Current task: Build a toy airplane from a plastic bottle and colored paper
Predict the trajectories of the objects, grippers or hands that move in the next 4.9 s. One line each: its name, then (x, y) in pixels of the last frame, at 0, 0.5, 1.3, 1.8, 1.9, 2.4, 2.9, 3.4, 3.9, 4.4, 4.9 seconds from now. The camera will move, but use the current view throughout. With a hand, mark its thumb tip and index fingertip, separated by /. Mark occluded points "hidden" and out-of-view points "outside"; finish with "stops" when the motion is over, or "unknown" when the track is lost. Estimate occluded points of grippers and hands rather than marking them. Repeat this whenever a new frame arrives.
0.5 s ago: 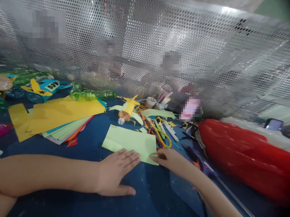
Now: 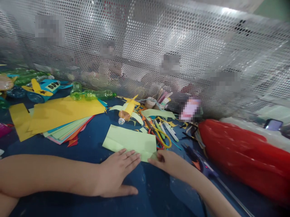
left hand: (141, 193)/(142, 160) (141, 193)/(143, 160) (141, 193)/(143, 162) (141, 191)/(143, 159) (141, 190)/(142, 158) (141, 189)/(142, 158) (141, 190)/(142, 157) (141, 191)/(142, 158) (140, 191)/(141, 158) (139, 209)/(133, 161) (133, 200)/(120, 156)
right hand: (149, 158)/(159, 165) (147, 158)/(158, 162) (149, 155)/(156, 159) (150, 154)/(154, 158) (150, 154)/(154, 158) (149, 154)/(154, 158) (146, 158)/(152, 153) (162, 157)/(162, 153) (146, 158)/(149, 160) stops

